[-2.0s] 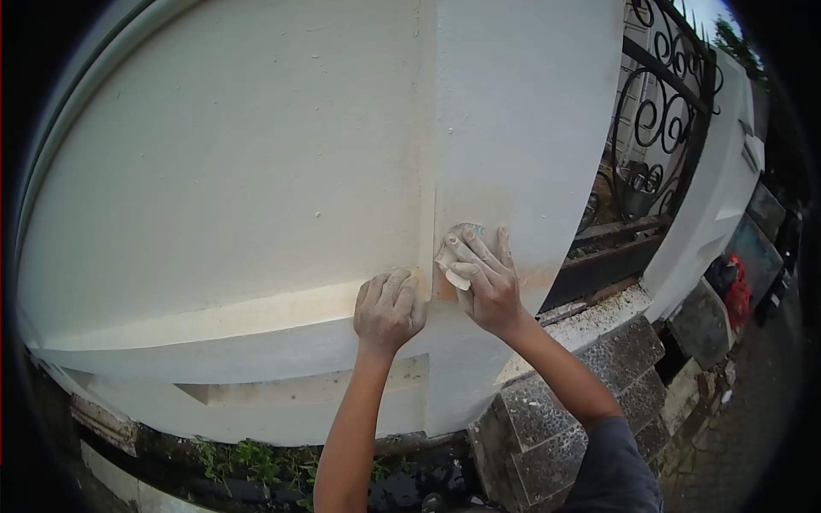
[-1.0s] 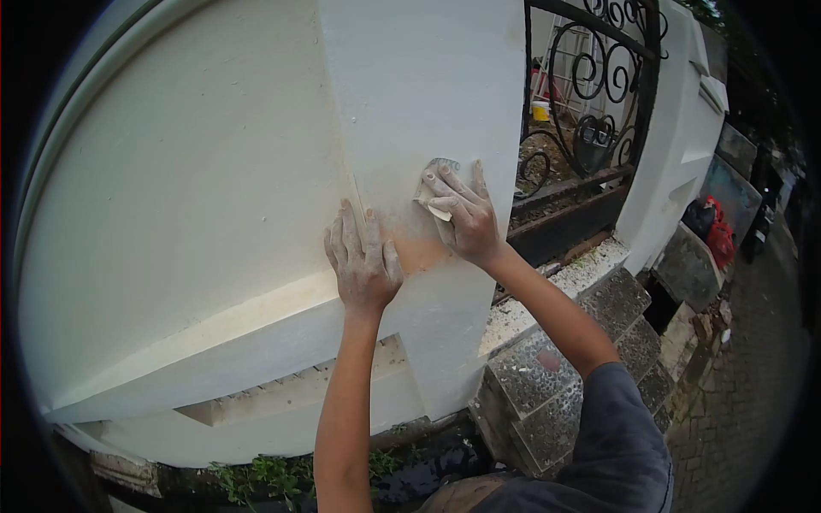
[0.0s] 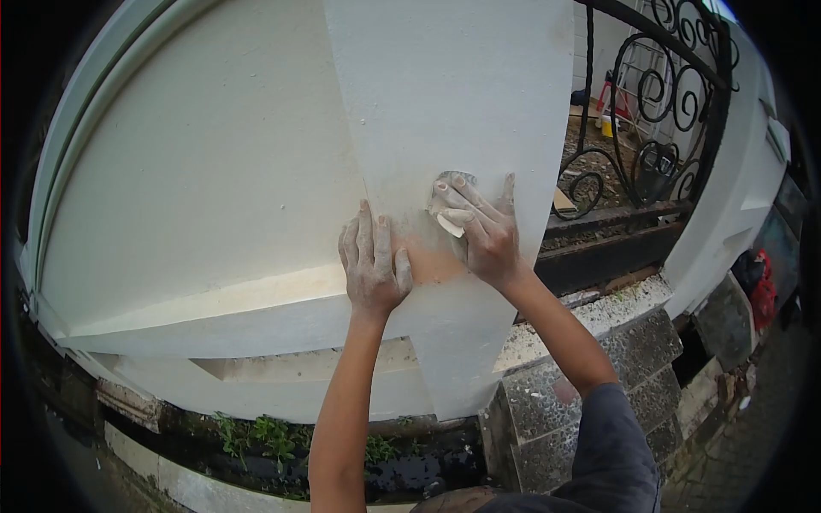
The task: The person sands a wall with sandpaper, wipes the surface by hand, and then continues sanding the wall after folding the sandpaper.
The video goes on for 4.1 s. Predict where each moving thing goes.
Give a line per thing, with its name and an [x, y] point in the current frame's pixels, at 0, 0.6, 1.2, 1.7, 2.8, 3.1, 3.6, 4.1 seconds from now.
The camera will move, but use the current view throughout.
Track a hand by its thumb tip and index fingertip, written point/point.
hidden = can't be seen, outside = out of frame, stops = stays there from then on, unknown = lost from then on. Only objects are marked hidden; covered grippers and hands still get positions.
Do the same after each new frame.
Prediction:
dusty piece of sandpaper: [452, 200] [442, 274] [446, 203] [448, 272] [448, 265] [439, 262] [436, 200] [419, 213]
left hand: [398, 249]/[382, 214] [396, 250]/[379, 215] [393, 251]/[373, 217] [392, 254]/[373, 218] [389, 255]/[378, 221] [384, 254]/[374, 221] [366, 253]/[355, 220] [372, 250]/[360, 221]
right hand: [452, 220]/[447, 217] [452, 281]/[444, 280] [440, 221]/[437, 221] [451, 272]/[448, 279] [452, 259]/[450, 264] [439, 270]/[438, 278] [431, 211]/[425, 213] [417, 224]/[413, 230]

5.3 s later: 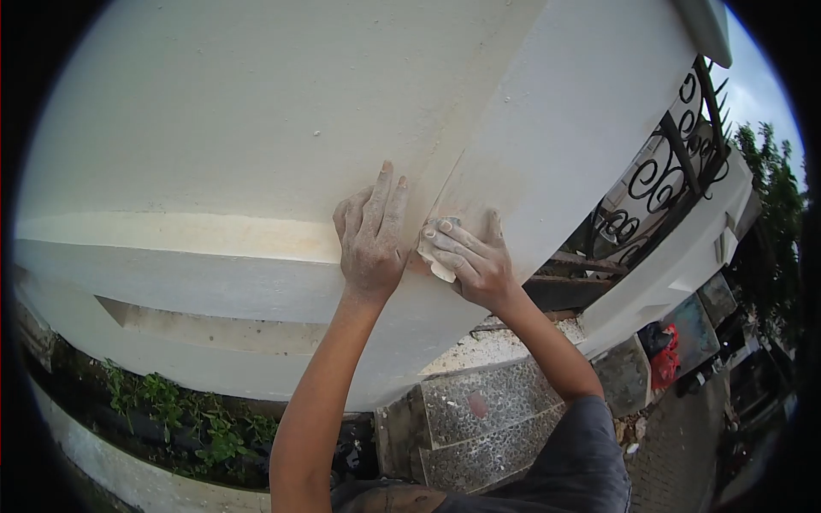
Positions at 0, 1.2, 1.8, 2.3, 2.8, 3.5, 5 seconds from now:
dusty piece of sandpaper: [437, 246] [510, 202] [462, 278] [514, 213] [480, 206] [431, 417] [351, 490]
left hand: [383, 221]/[399, 180] [409, 235]/[420, 193] [412, 235]/[422, 195] [409, 232]/[421, 193] [410, 237]/[419, 198] [376, 408]/[374, 376] [352, 501]/[352, 493]
right hand: [440, 254]/[440, 258] [478, 233]/[480, 236] [463, 275]/[463, 277] [505, 220]/[508, 226] [465, 221]/[469, 220] [444, 425]/[440, 412] [352, 486]/[344, 469]

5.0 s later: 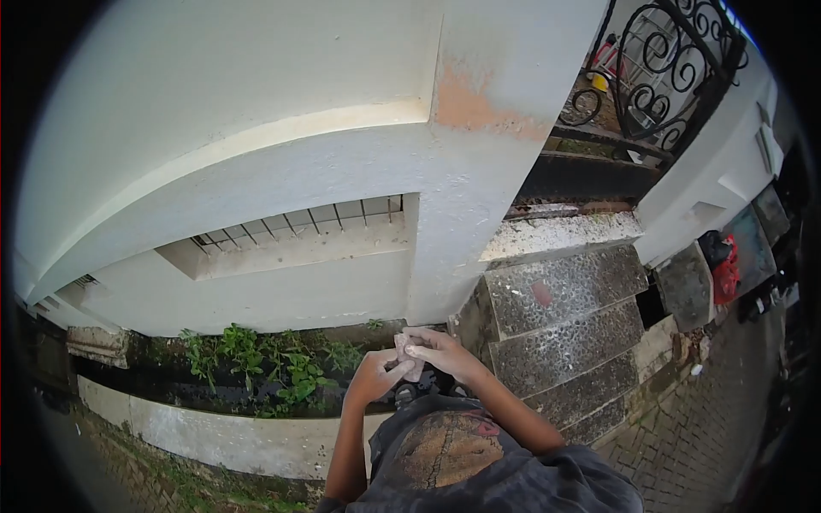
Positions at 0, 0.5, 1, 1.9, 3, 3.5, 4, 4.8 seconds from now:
dusty piece of sandpaper: [409, 354] [433, 355] [484, 360] [526, 359] [470, 408] [447, 439] [459, 423] [488, 376]
left hand: [410, 364]/[410, 358] [428, 360]/[428, 357] [460, 250]/[464, 203] [478, 148]/[507, 130] [477, 72]/[502, 61] [474, 72]/[495, 64] [475, 78]/[492, 66] [477, 70]/[495, 40]
right hand: [410, 347]/[403, 334] [443, 355]/[444, 346] [490, 368]/[492, 364] [528, 366]/[528, 365] [471, 410]/[469, 406] [443, 437]/[451, 437] [454, 436]/[461, 441] [487, 382]/[488, 374]

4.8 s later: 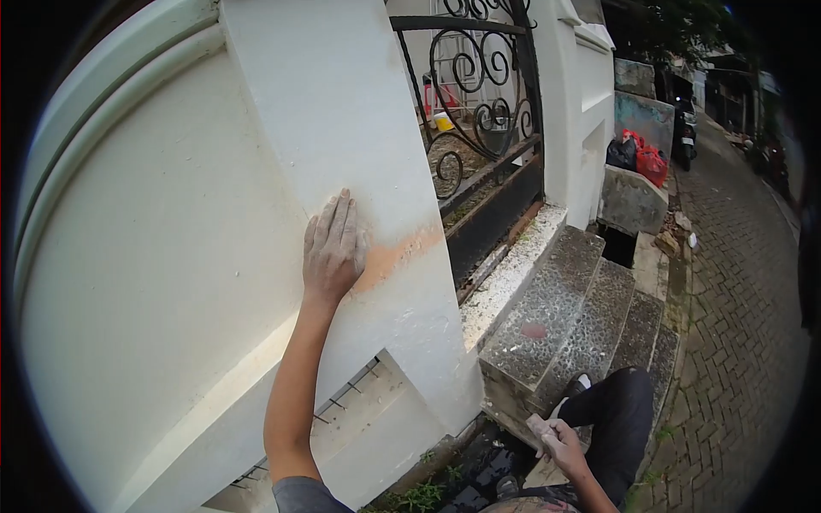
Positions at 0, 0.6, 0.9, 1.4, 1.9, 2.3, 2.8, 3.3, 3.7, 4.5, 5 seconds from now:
dusty piece of sandpaper: [541, 431] [533, 419] [508, 399] [508, 404] [512, 401] [515, 398] [429, 276] [380, 222] [380, 226] [382, 231] [387, 268]
left hand: [356, 236]/[352, 202] [394, 265]/[395, 223] [350, 187]/[339, 146] [407, 191]/[411, 173] [637, 254]/[640, 235] [516, 269]/[519, 253] [324, 219]/[335, 179] [344, 239]/[344, 197] [350, 212]/[351, 172] [341, 215]/[340, 167] [333, 221]/[343, 174]
right hand: [544, 435]/[540, 429] [535, 426]/[530, 421] [511, 405]/[500, 397] [511, 408]/[504, 406] [530, 419]/[527, 418] [521, 402]/[510, 397] [433, 288]/[425, 268] [394, 248]/[383, 224] [396, 254]/[382, 229] [390, 250]/[385, 233] [386, 282]/[380, 264]

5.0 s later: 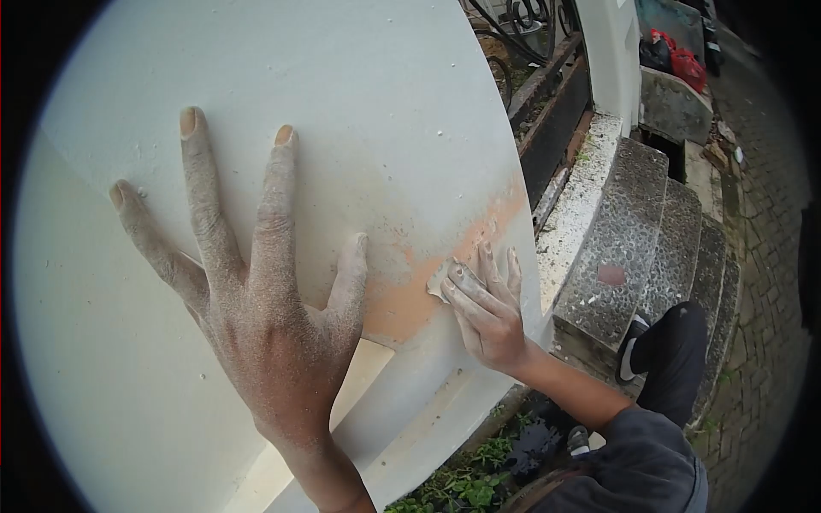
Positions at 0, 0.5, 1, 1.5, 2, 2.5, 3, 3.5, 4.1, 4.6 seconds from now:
dusty piece of sandpaper: [445, 280] [402, 180] [430, 259] [394, 185] [420, 213] [416, 218] [381, 166] [436, 265] [369, 162] [440, 265]
left hand: [315, 252]/[290, 148] [363, 285]/[298, 147] [375, 311]/[275, 147] [385, 309]/[281, 150] [365, 309]/[284, 149] [364, 304]/[287, 153] [365, 310]/[288, 153] [341, 320]/[293, 163] [304, 305]/[199, 167] [334, 315]/[273, 162]
right hand: [447, 301]/[431, 279] [419, 233]/[398, 205] [438, 289]/[417, 266] [409, 232]/[384, 205] [429, 256]/[409, 230] [430, 254]/[406, 231] [402, 222]/[370, 192] [440, 279]/[419, 261] [401, 231]/[372, 207] [445, 278]/[424, 261]

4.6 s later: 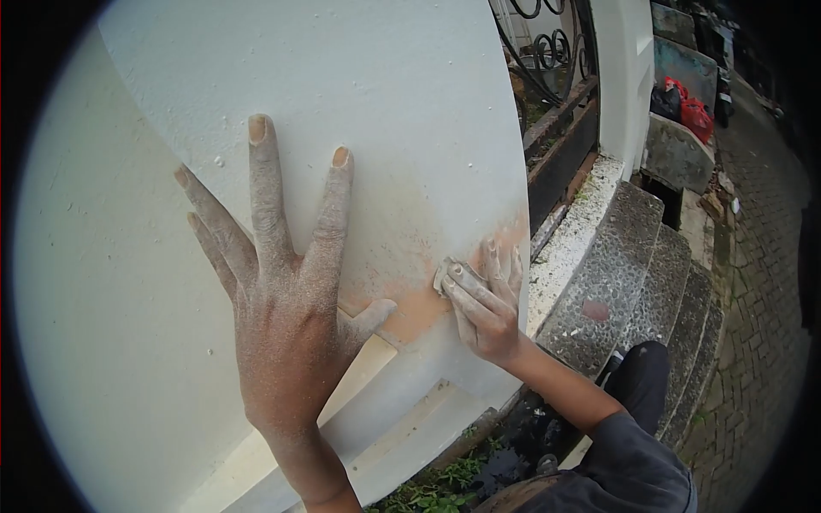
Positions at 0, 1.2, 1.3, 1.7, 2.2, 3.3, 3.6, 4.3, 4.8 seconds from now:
dusty piece of sandpaper: [449, 278] [382, 208] [415, 280] [444, 281] [436, 187] [430, 174] [434, 223] [440, 254] [443, 216]
left hand: [356, 309]/[341, 165] [371, 314]/[351, 161] [373, 316]/[351, 161] [368, 322]/[354, 166] [371, 318]/[369, 171] unknown
right hand: [451, 291]/[436, 273] [395, 262]/[370, 232] [429, 312]/[411, 292] [447, 297]/[433, 280] [445, 246]/[427, 214] [436, 247]/[419, 216] [444, 266]/[426, 239] [448, 282]/[432, 260] [449, 259]/[433, 236]

